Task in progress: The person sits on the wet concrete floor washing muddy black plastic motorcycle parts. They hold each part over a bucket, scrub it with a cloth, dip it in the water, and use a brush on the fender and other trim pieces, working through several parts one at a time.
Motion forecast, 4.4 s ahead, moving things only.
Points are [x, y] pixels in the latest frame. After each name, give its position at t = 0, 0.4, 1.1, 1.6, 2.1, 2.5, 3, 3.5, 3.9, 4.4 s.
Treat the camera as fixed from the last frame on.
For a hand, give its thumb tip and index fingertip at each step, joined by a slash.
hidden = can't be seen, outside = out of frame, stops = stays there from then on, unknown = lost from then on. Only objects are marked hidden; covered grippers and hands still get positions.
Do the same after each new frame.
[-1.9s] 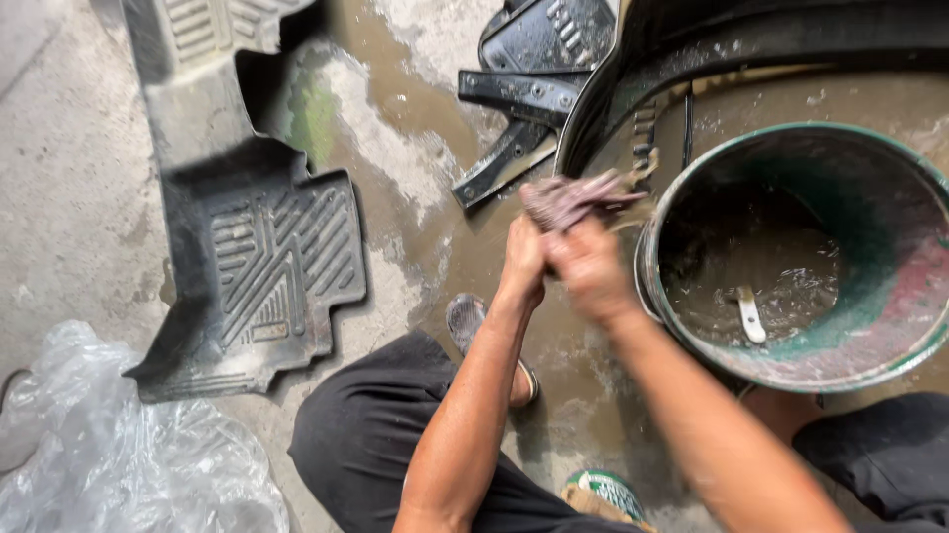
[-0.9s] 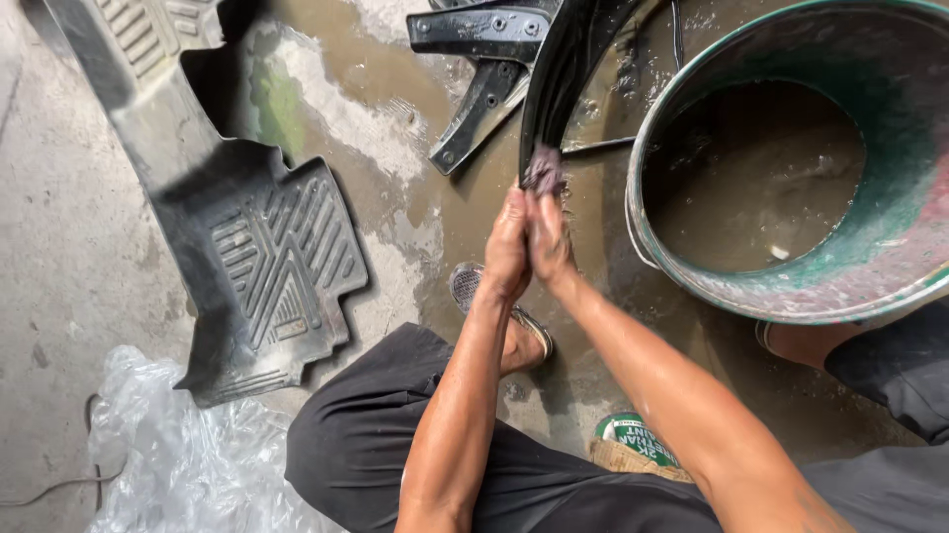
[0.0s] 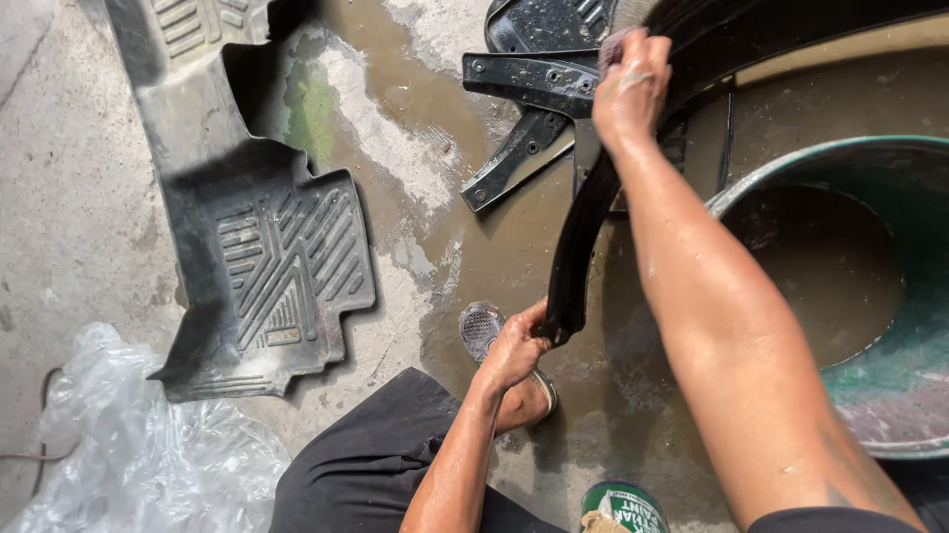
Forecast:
long curved black bumper panel: [682, 52] [611, 127] [591, 190] [587, 195] [601, 195] [610, 149] [637, 167] [616, 185] [579, 169] [699, 153]
pinkish-purple cloth: [615, 49] [601, 161] [612, 192] [595, 251] [617, 220] [584, 213] [512, 194] [551, 245] [633, 180] [662, 260]
left hand: [552, 347]/[569, 297] [561, 339]/[570, 293] [551, 304]/[557, 273] [541, 266]/[554, 268] [548, 278]/[553, 249] [549, 252]/[548, 240] [492, 323]/[496, 289] [443, 318]/[454, 301] [428, 306]/[441, 289] [458, 297]/[465, 294]
right hand: [628, 60]/[617, 38] [591, 182]/[597, 163] [585, 216]/[589, 196] [578, 269]/[571, 250] [588, 225]/[590, 212] [571, 226]/[566, 222] [514, 236]/[510, 203] [552, 271]/[551, 238] [600, 189]/[611, 165] [722, 292]/[700, 257]

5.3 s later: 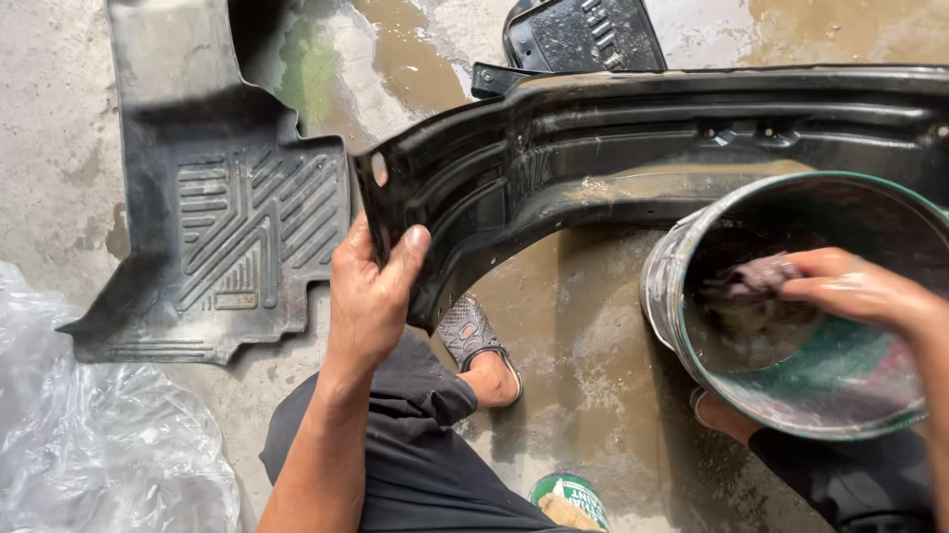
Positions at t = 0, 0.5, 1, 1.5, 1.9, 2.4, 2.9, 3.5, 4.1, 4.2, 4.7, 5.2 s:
long curved black bumper panel: [667, 145] [692, 82] [679, 69] [719, 73] [671, 105] [756, 124] [781, 104] [822, 110] [759, 105] [782, 107] [724, 96] [691, 92]
pinkish-purple cloth: [759, 277] [495, 81] [615, 83] [575, 21] [693, 101] [720, 105] outside [733, 300] [742, 207] [637, 153] [486, 72] [441, 93]
left hand: [420, 233]/[411, 188] [412, 297]/[441, 229] [418, 279]/[427, 216] [386, 242]/[398, 196] [383, 272]/[393, 230] [381, 285]/[386, 244] [417, 235]/[412, 203] [522, 158]/[506, 91] [493, 134]/[494, 104] [475, 115]/[496, 98] [422, 94]/[489, 101] [413, 110]/[468, 97]
right hand: [769, 288]/[739, 273] [526, 56]/[536, 61] [619, 72]/[609, 77] [576, 35]/[571, 19] [685, 89]/[673, 54] [759, 102]/[738, 69] outside [767, 280]/[752, 254] [744, 233]/[733, 188] [638, 197]/[637, 147] [482, 123]/[506, 81] [442, 134]/[428, 72]

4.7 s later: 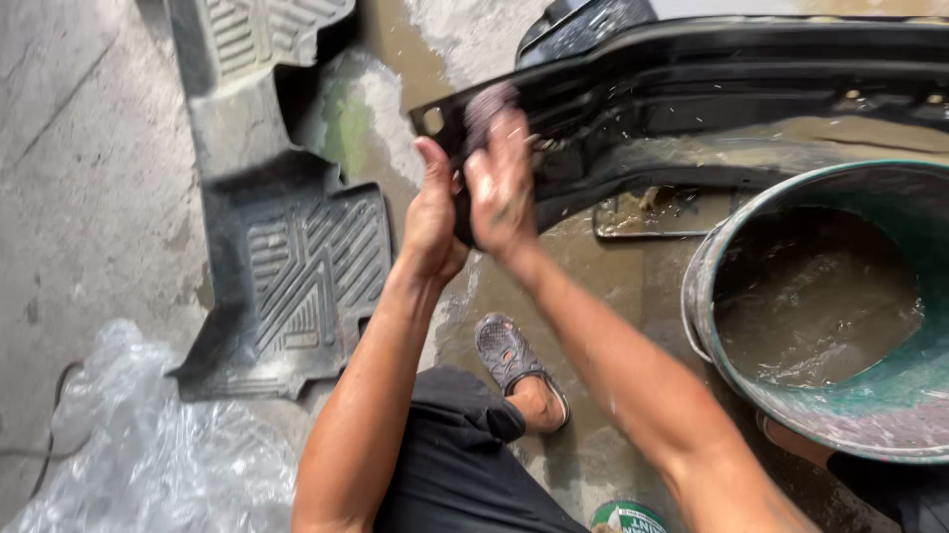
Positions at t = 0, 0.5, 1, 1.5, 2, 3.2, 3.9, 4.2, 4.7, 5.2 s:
long curved black bumper panel: [727, 104] [693, 104] [680, 114] [715, 119] [753, 87] [639, 128] [655, 148] [611, 129] [589, 139] [695, 160]
pinkish-purple cloth: [489, 113] [432, 150] [455, 133] [494, 122] [511, 157] [571, 236] [566, 224] [629, 172] [521, 231] [501, 188]
left hand: [421, 150]/[491, 142] [418, 163]/[470, 141] [444, 157]/[487, 143] [473, 168]/[493, 150] [482, 191]/[483, 188] [463, 237]/[487, 239] [479, 233]/[497, 255] [473, 249]/[487, 264] [451, 214]/[487, 241] [439, 162]/[523, 157]
right hand: [492, 160]/[511, 118] [439, 185]/[417, 134] [489, 171]/[478, 127] [541, 139]/[517, 88] [516, 180]/[530, 127] [564, 236]/[592, 206] [556, 248]/[573, 226] [620, 192]/[629, 176] [525, 265]/[530, 232] [507, 251]/[496, 203]

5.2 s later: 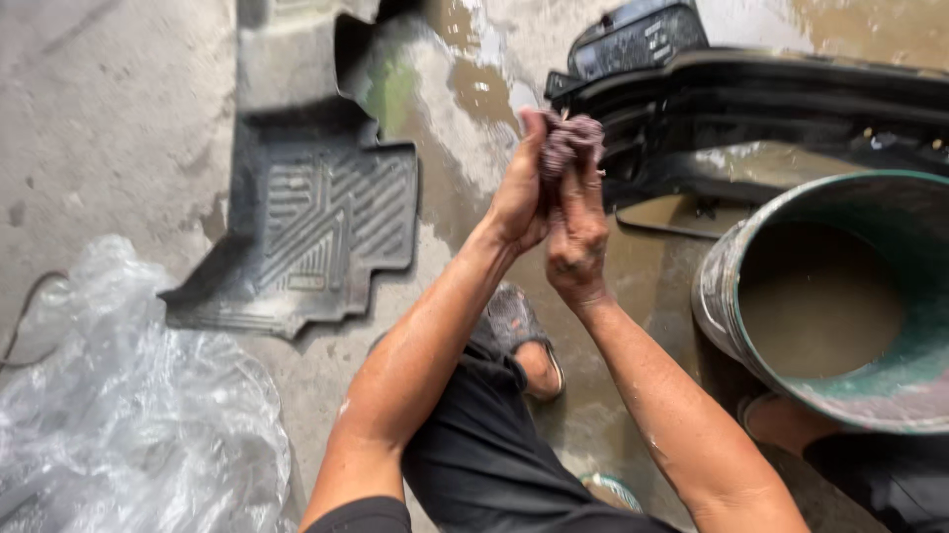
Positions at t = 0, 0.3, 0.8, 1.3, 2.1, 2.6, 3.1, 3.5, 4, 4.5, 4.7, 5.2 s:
long curved black bumper panel: [771, 121] [842, 112] outside [932, 119] [946, 113] [884, 137] [919, 120] [919, 120] [945, 123] [830, 126] [847, 128] [884, 139]
pinkish-purple cloth: [569, 142] [621, 212] [823, 284] [768, 296] outside outside [814, 317] [799, 296] [783, 275] [864, 134] outside outside
left hand: [516, 111]/[584, 126] [603, 119]/[605, 85] [512, 116]/[474, 152] [483, 93]/[451, 40] [730, 145]/[786, 81] [757, 137]/[758, 107] [846, 159]/[862, 144] [746, 299]/[744, 295] [814, 186]/[829, 170] [753, 139]/[748, 121] [755, 139]/[745, 123] [759, 152]/[759, 123]
right hand: [561, 203]/[562, 156] [621, 230]/[610, 203] [844, 289]/[831, 272] [772, 286]/[783, 278] outside outside [854, 307]/[838, 299] [759, 295]/[758, 298] [791, 281]/[778, 278] [915, 162]/[880, 144] outside outside

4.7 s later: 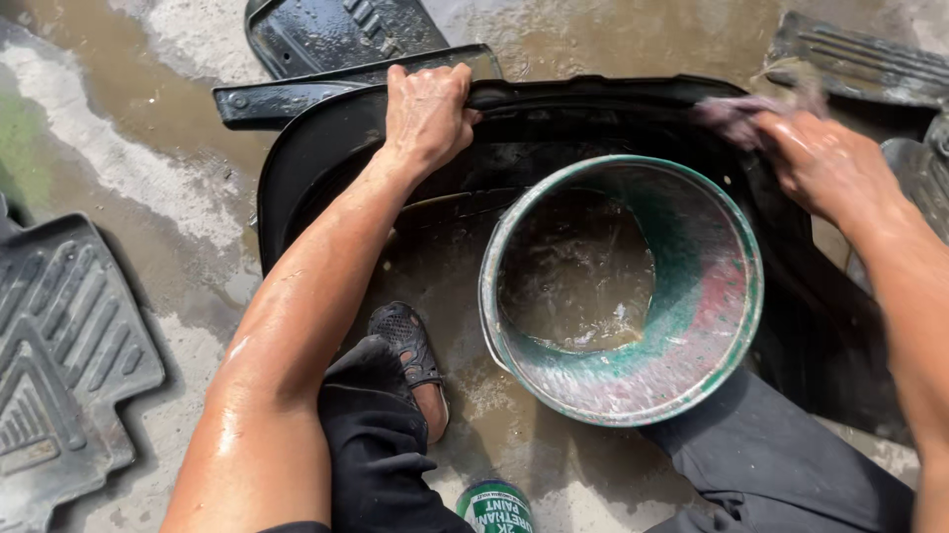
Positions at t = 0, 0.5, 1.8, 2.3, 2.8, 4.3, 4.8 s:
long curved black bumper panel: [541, 118] [580, 124] [551, 132] [536, 127] [544, 139] [629, 110] [727, 108]
pinkish-purple cloth: [741, 116] [721, 143] [567, 279] [695, 118] [747, 189] [884, 312] [796, 208]
left hand: [479, 113]/[462, 98] [489, 127]/[475, 96] [514, 122]/[525, 103] [485, 119]/[493, 104] [481, 134]/[486, 123] [466, 143]/[443, 123] [738, 196]/[758, 171]
right hand: [768, 163]/[751, 133] [740, 164]/[730, 135] [577, 289]/[569, 271] [726, 130]/[730, 109] [775, 195]/[782, 185] [893, 322]/[908, 318] [801, 221]/[814, 211]

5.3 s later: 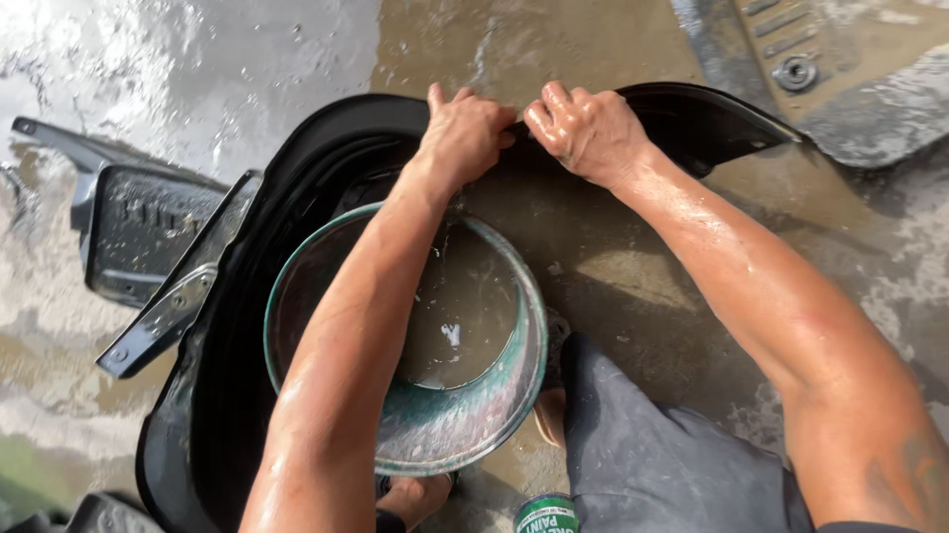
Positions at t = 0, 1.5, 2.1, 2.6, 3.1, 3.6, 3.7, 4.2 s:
long curved black bumper panel: [304, 170] [311, 176] [280, 196] [267, 218] [281, 252] [175, 264] [167, 260] [164, 247]
pinkish-purple cloth: hidden [804, 143] [759, 143] [719, 152] [506, 213] [297, 323] [254, 345] [41, 458]
left hand: [514, 139]/[511, 132] [508, 143]/[503, 138] [423, 131]/[415, 74] [218, 455]/[162, 440] [231, 505]/[245, 506] [79, 486]/[80, 465] [86, 474]/[64, 447] [107, 468]/[80, 439]
right hand: [555, 119]/[558, 114] [811, 135]/[822, 120] [771, 152]/[789, 124] [754, 116]/[748, 94] [533, 222]/[499, 191] [419, 303]/[417, 277] [415, 299]/[409, 271] [69, 422]/[18, 420]

